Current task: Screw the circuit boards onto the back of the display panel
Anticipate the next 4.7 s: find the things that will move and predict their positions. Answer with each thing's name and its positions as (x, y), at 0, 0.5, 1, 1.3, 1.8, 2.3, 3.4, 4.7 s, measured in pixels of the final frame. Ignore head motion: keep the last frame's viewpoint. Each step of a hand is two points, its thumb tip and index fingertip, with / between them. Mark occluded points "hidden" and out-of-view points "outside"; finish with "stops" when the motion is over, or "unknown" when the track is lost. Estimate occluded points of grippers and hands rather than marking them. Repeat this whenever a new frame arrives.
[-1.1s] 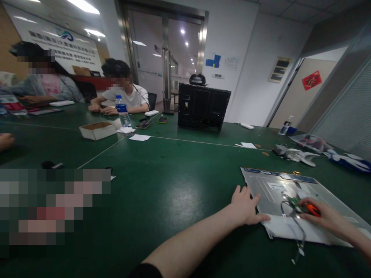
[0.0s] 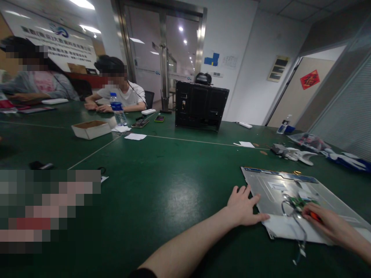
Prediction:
orange and black screwdriver: (313, 215) (310, 216) (306, 214) (306, 213) (343, 195) (336, 195) (339, 197) (346, 200)
right hand: (304, 214)/(302, 219) (304, 214)/(301, 218) (302, 215)/(301, 217) (302, 217)/(300, 218) (339, 180)/(332, 192) (337, 182)/(340, 195) (324, 194)/(329, 194) (330, 195)/(339, 197)

